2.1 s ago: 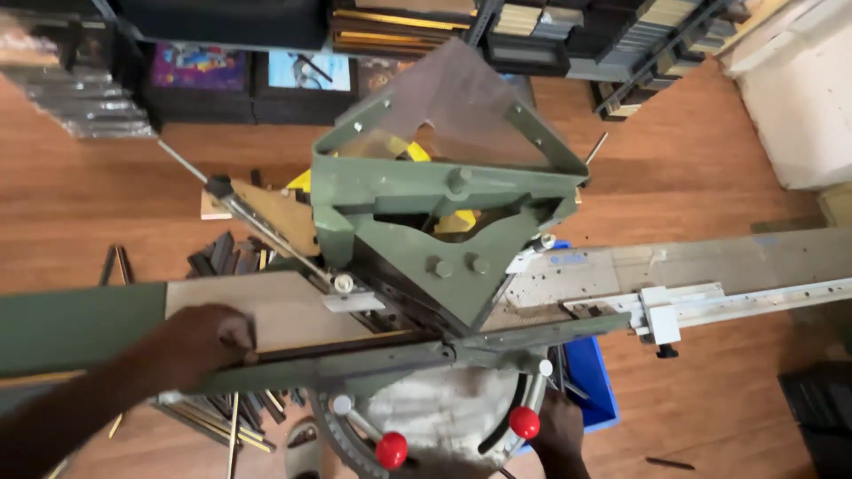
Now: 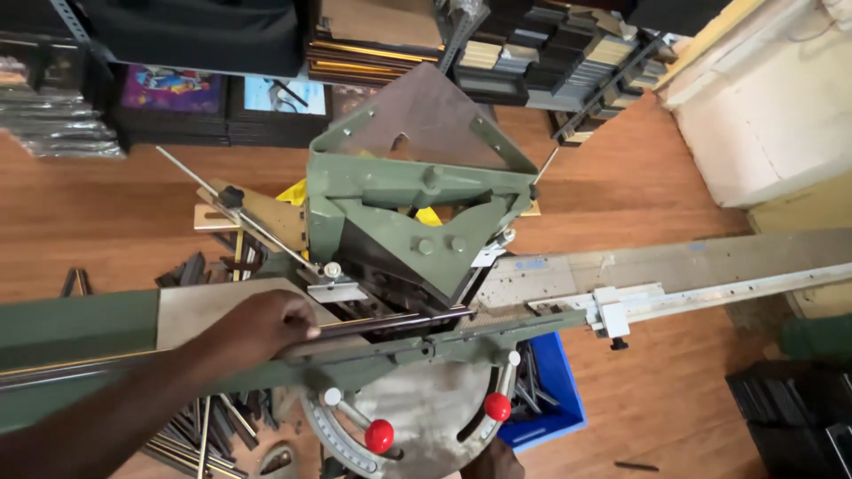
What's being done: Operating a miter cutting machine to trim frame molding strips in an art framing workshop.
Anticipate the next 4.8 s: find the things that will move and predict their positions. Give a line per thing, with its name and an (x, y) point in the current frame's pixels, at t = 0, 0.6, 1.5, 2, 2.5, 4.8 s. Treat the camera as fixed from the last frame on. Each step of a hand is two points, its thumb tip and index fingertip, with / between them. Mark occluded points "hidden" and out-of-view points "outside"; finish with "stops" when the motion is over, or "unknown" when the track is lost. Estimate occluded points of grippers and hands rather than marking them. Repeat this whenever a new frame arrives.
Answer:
long dark molding strip with gold edge: (253, 346) (269, 346) (243, 362) (256, 364) (258, 366) (234, 363)
left hand: (314, 338)/(306, 335) (340, 335)/(328, 338) (272, 358)/(295, 351) (277, 364)/(298, 352) (259, 370)/(281, 359) (255, 365)/(260, 353)

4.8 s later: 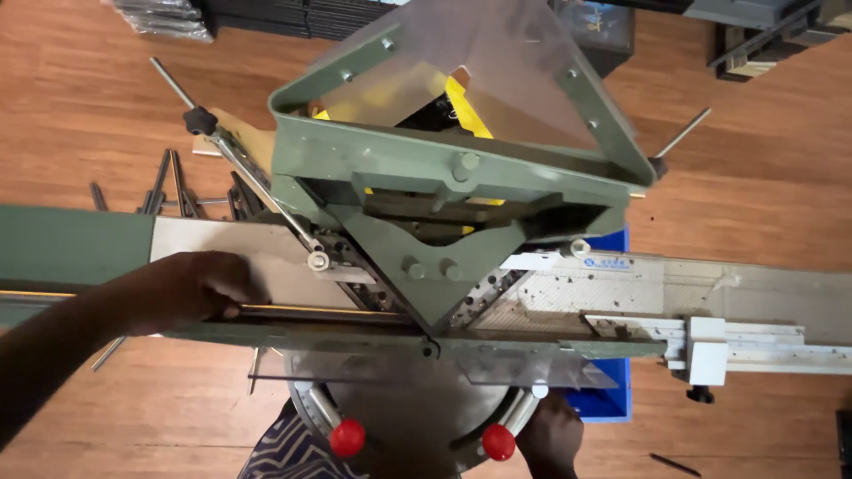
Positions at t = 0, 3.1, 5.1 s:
long dark molding strip with gold edge: (213, 310) (142, 301) (263, 333)
left hand: (236, 315)/(245, 302) (261, 314)/(276, 301) (324, 338)/(325, 325)
right hand: (521, 442)/(532, 438) (541, 437)/(552, 410) unknown

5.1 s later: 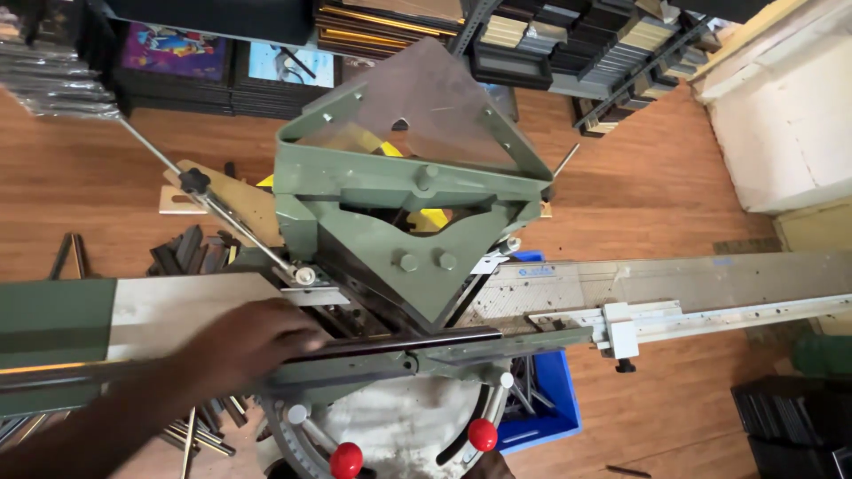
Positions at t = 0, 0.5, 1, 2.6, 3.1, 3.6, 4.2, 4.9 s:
long dark molding strip with gold edge: (253, 355) (252, 346) (266, 356) (261, 350) (254, 348) (240, 350) (239, 342) (251, 347)
left hand: (315, 350)/(310, 343) (261, 352)/(273, 338) (298, 352)/(298, 350) (275, 344)/(282, 346) (268, 339)/(268, 346) (274, 334)/(278, 340) stops

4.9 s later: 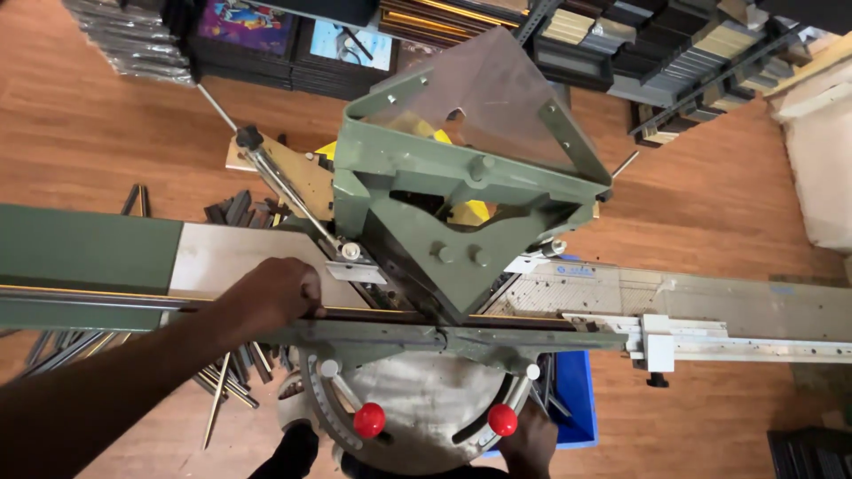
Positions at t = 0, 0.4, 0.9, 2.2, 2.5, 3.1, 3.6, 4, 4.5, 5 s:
long dark molding strip with gold edge: (286, 311) (283, 312) (250, 311) (205, 310) (240, 309) (225, 298) (191, 304) (212, 304) (261, 290) (256, 292)
short dark molding piece: hidden hidden hidden (736, 400) outside outside outside outside hidden hidden
cutter lever with red knob: hidden hidden hidden outside hidden hidden hidden hidden (509, 454) (487, 458)
left hand: (307, 303)/(310, 306) (303, 303)/(305, 308) (308, 306)/(311, 307) (311, 309)/(312, 305) (318, 303)/(321, 299) (324, 299)/(323, 292) (317, 304)/(319, 299) (322, 303)/(324, 299) (307, 298)/(317, 293) (299, 302)/(311, 296)
right hand: (500, 411)/(513, 400) (505, 406)/(522, 386) (493, 422)/(504, 405) (630, 393)/(648, 390) outside outside outside outside (547, 470)/(539, 469) (471, 454)/(494, 447)

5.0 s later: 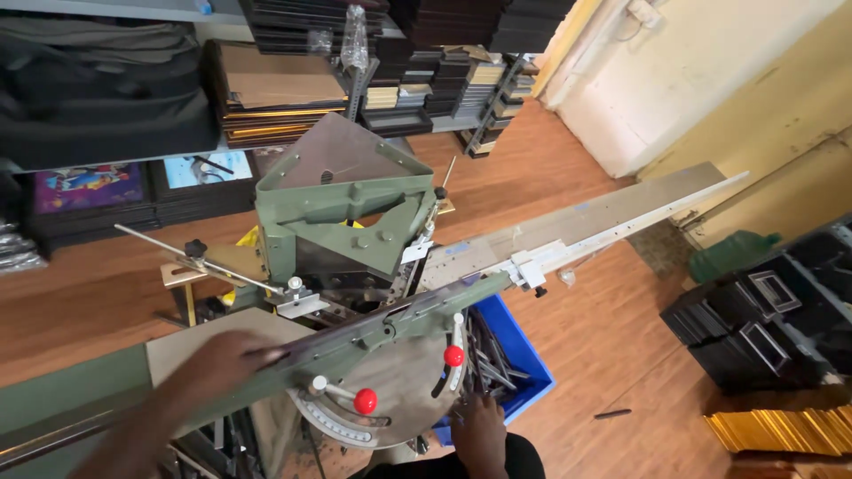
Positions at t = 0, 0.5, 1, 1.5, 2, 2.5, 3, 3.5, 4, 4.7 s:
long dark molding strip with gold edge: (233, 369) (248, 377) (263, 376) (237, 384) (239, 382) (242, 381) (245, 376) (246, 371) (207, 385) (159, 414)
cutter lever with red knob: (470, 415) (470, 422) (465, 425) (480, 409) (480, 404) (487, 387) (486, 394) (486, 375) (486, 388) (464, 446)
left hand: (271, 358)/(278, 354) (253, 380)/(253, 372) (270, 369)/(271, 368) (261, 370)/(264, 370) (263, 368)/(268, 367) (265, 366)/(268, 367) (268, 364)/(269, 362) (267, 364)/(268, 363) stops
right hand: (455, 415)/(468, 399) (456, 424)/(465, 412) (446, 413)/(452, 409) (457, 399)/(467, 395) (455, 397)/(464, 394) (459, 382)/(466, 374) (460, 386)/(470, 383) (461, 375)/(468, 368) (459, 385)/(469, 381) (484, 329)/(480, 323)

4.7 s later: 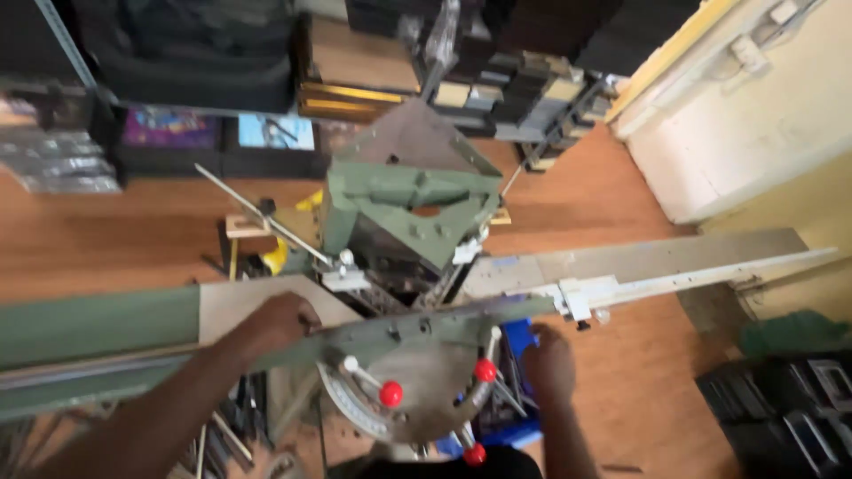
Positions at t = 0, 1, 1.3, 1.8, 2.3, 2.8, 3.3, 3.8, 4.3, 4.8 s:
long dark molding strip with gold edge: (213, 347) (280, 334) (291, 324) (287, 340) (280, 342) (282, 342) (285, 344) (283, 342) stops
cutter lever with red knob: (475, 454) (475, 454) (475, 454) (468, 453) (502, 420) (503, 423) (512, 407) (507, 419) (514, 396) (508, 422)
left hand: (309, 327)/(315, 323) (376, 317)/(378, 311) (299, 325)/(300, 319) (301, 336)/(299, 336) (297, 337)/(300, 338) (297, 339)/(297, 339) (301, 337)/(300, 338) stops
right hand: (528, 344)/(526, 337) (547, 406)/(545, 419) (541, 397)/(544, 399) (440, 438)/(455, 414) (479, 408)/(486, 406) (482, 410)/(494, 406) (488, 391)/(498, 391) (484, 403)/(495, 401) (486, 384)/(496, 375) (485, 404)/(497, 399)

